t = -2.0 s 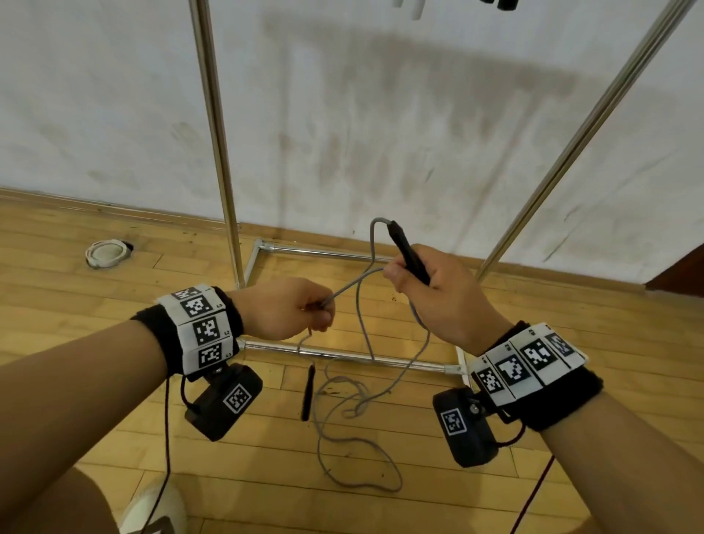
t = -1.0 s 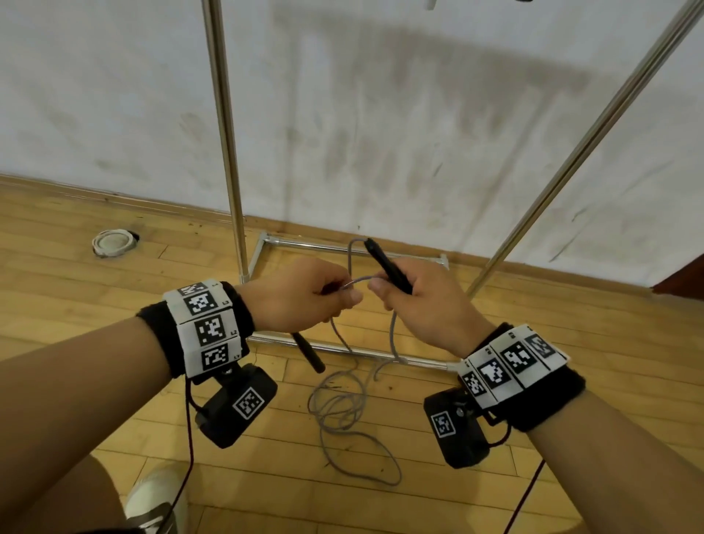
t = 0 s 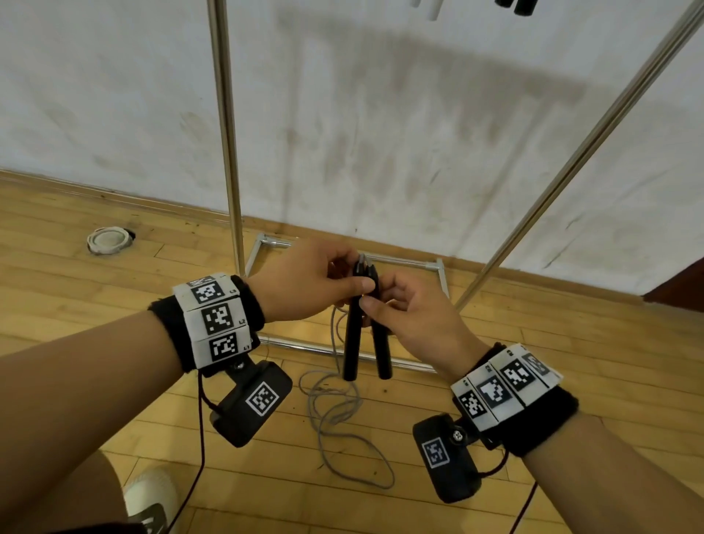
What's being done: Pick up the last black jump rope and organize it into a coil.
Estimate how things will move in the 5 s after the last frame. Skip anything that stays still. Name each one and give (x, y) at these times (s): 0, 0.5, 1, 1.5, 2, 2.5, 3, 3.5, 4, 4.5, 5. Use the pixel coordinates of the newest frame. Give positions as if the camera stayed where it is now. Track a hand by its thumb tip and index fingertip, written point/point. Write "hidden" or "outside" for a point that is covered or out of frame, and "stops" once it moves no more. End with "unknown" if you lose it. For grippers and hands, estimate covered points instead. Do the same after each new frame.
black-handled jump rope with gray cord: (365, 319) (357, 327) (378, 266) (381, 247) (325, 212) (360, 234) (369, 232) (357, 234) (380, 261) (382, 369) (347, 306)
left hand: (372, 281)/(362, 279) (376, 285)/(372, 276) (375, 298)/(376, 296) (367, 274)/(362, 283) (316, 229)/(311, 243) (355, 256)/(352, 269) (361, 261)/(359, 273) (359, 249)/(344, 273) (374, 281)/(365, 294) (365, 375)/(342, 375) (345, 318)/(329, 332)
right hand: (362, 299)/(362, 294) (354, 309)/(350, 297) (391, 251)/(388, 246) (412, 256)/(424, 243) (434, 241)/(426, 251) (366, 277)/(358, 267) (361, 270)/(357, 291) (358, 306)/(341, 292) (373, 312)/(367, 332) (375, 336)/(398, 352) (356, 288)/(367, 326)

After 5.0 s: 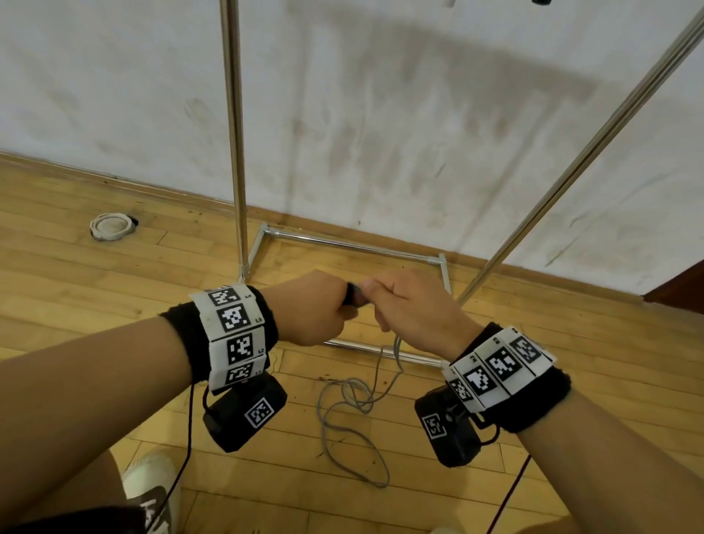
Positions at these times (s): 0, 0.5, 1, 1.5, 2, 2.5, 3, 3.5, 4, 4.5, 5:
black-handled jump rope with gray cord: (354, 295) (368, 262) (383, 272) (386, 331) (370, 345) (368, 273) (383, 276) (390, 310) (369, 356) (364, 272) (382, 279)
left hand: (351, 307)/(335, 321) (352, 275)/(344, 291) (375, 294)/(366, 306) (373, 343)/(362, 353) (353, 352)/(334, 357) (362, 287)/(347, 299) (375, 291)/(363, 302) (376, 322)/(366, 332) (357, 361)/(337, 364) (355, 285)/(344, 295) (371, 295)/(361, 304)
right hand: (363, 277)/(374, 315) (366, 291)/(356, 288) (384, 324)/(369, 340) (383, 342)/(378, 346) (376, 293)/(381, 334) (375, 282)/(374, 305) (390, 307)/(380, 333) (383, 322)/(378, 353) (374, 324)/(394, 328) (385, 290)/(381, 296) (389, 315)/(374, 328)

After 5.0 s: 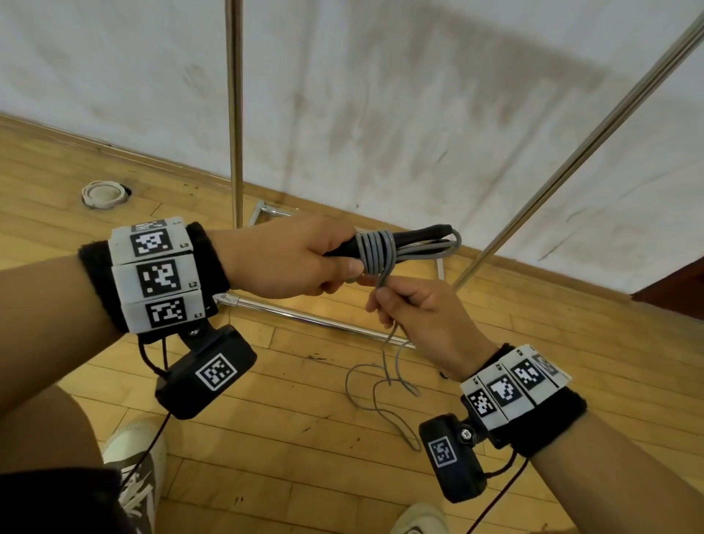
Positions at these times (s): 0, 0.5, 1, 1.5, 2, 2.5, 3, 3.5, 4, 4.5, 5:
black-handled jump rope with gray cord: (376, 250) (374, 322) (361, 293) (376, 248) (376, 295) (360, 310) (370, 250) (372, 269) (365, 326) (365, 272) (380, 243)
left hand: (364, 264)/(354, 273) (352, 328)/(336, 332) (346, 302)/(332, 304) (362, 261)/(353, 272) (353, 302)/(337, 311) (342, 318)/(327, 320) (354, 263)/(342, 272) (349, 279)/(341, 292) (344, 333)/(328, 336) (347, 283)/(333, 285) (357, 257)/(352, 268)
right hand: (381, 288)/(365, 299) (379, 322)/(393, 327) (391, 268)/(395, 293) (389, 276)/(381, 292) (379, 323)/(374, 325) (383, 285)/(393, 298) (397, 286)/(381, 281) (386, 294)/(377, 308) (382, 308)/(396, 311) (400, 268)/(404, 278) (407, 270)/(395, 280)

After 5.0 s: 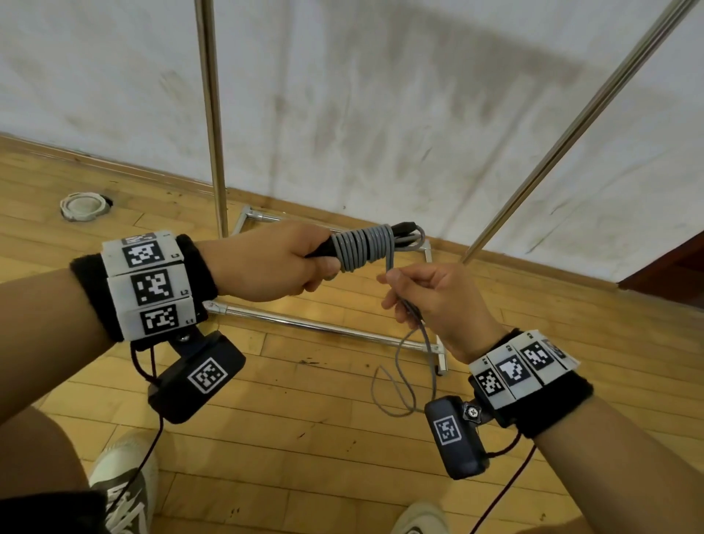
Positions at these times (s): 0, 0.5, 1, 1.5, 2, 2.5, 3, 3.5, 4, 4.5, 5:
black-handled jump rope with gray cord: (362, 246) (358, 313) (346, 276) (354, 244) (360, 280) (358, 317) (348, 294) (360, 246) (362, 264) (360, 326) (356, 303)
left hand: (339, 261)/(334, 273) (324, 320)/(311, 330) (325, 291)/(313, 295) (330, 260)/(324, 272) (332, 294)/(323, 308) (327, 328)/(312, 336) (326, 305)/(311, 309) (338, 263)/(330, 275) (334, 280)/(328, 293) (324, 332)/(311, 340) (338, 313)/(322, 318)
right hand: (390, 272)/(379, 283) (387, 327)/(386, 327) (397, 262)/(383, 278) (387, 260)/(369, 282) (373, 300)/(365, 301) (374, 314)/(379, 314) (383, 273)/(377, 284) (380, 269)/(376, 285) (372, 295)/(363, 313) (375, 317)/(380, 326) (364, 274)/(389, 295)

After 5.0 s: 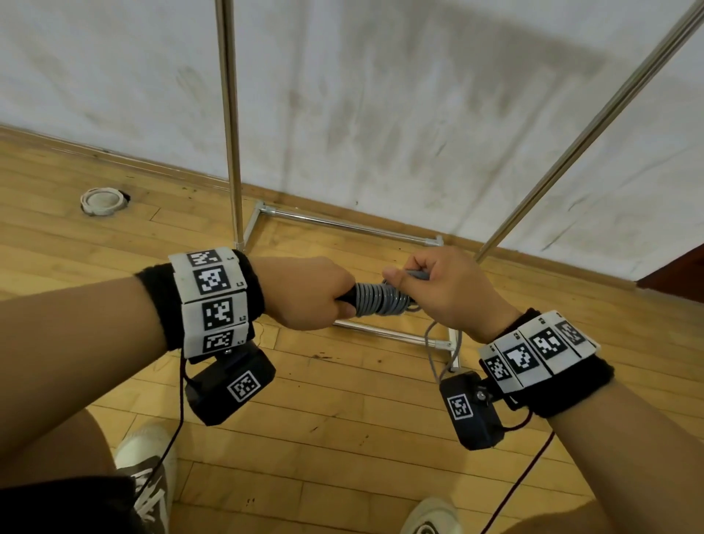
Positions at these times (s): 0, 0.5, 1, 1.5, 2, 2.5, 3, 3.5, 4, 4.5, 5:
black-handled jump rope with gray cord: (376, 298) (382, 221) (388, 244) (388, 332) (364, 282) (391, 224) (393, 261) (374, 271) (355, 259) (354, 257) (353, 275)
left hand: (357, 308)/(341, 312) (361, 238)/(354, 250) (362, 258)/(354, 271) (358, 336)/(342, 341) (348, 294)/(332, 298) (366, 243)/(361, 260) (389, 251)/(358, 296) (404, 278)/(376, 288) (389, 277)/(355, 270) (388, 271)/(349, 272) (381, 295)/(352, 272)
right hand: (384, 269)/(409, 290) (403, 240)/(379, 254) (395, 275)/(379, 297) (388, 313)/(405, 317) (389, 277)/(381, 280) (387, 260)/(374, 281) (391, 290)/(403, 222) (354, 310)/(371, 274) (378, 291)/(388, 286) (395, 261)/(401, 255) (377, 278)/(382, 266)

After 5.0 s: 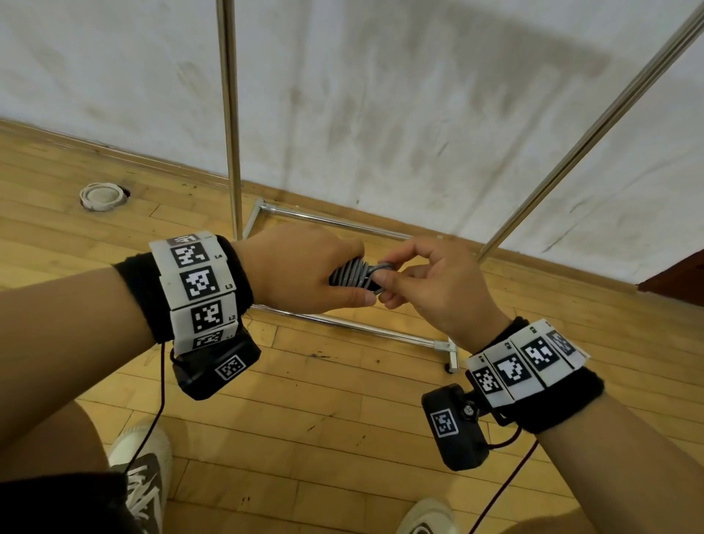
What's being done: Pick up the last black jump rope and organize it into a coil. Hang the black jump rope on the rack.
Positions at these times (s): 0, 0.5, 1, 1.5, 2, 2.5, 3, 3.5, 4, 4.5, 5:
black-handled jump rope with gray cord: (351, 274) (349, 265) (347, 256) (353, 263) (353, 292) (344, 285) (343, 273) (380, 290) (424, 196) outside outside
left hand: (378, 295)/(350, 270) (378, 284)/(345, 270) (375, 269)/(343, 266) (377, 273)/(338, 264) (377, 248)/(373, 273) (377, 257)/(375, 272) (369, 252)/(365, 262) (409, 242)/(413, 244) (485, 96)/(494, 95) outside outside
right hand: (374, 278)/(380, 266) (378, 269)/(383, 263) (381, 268)/(379, 249) (387, 246)/(379, 247) (411, 222)/(397, 230) (411, 227)/(408, 230) (423, 218)/(419, 220) (433, 213)/(430, 215) (499, 145)/(519, 123) outside outside

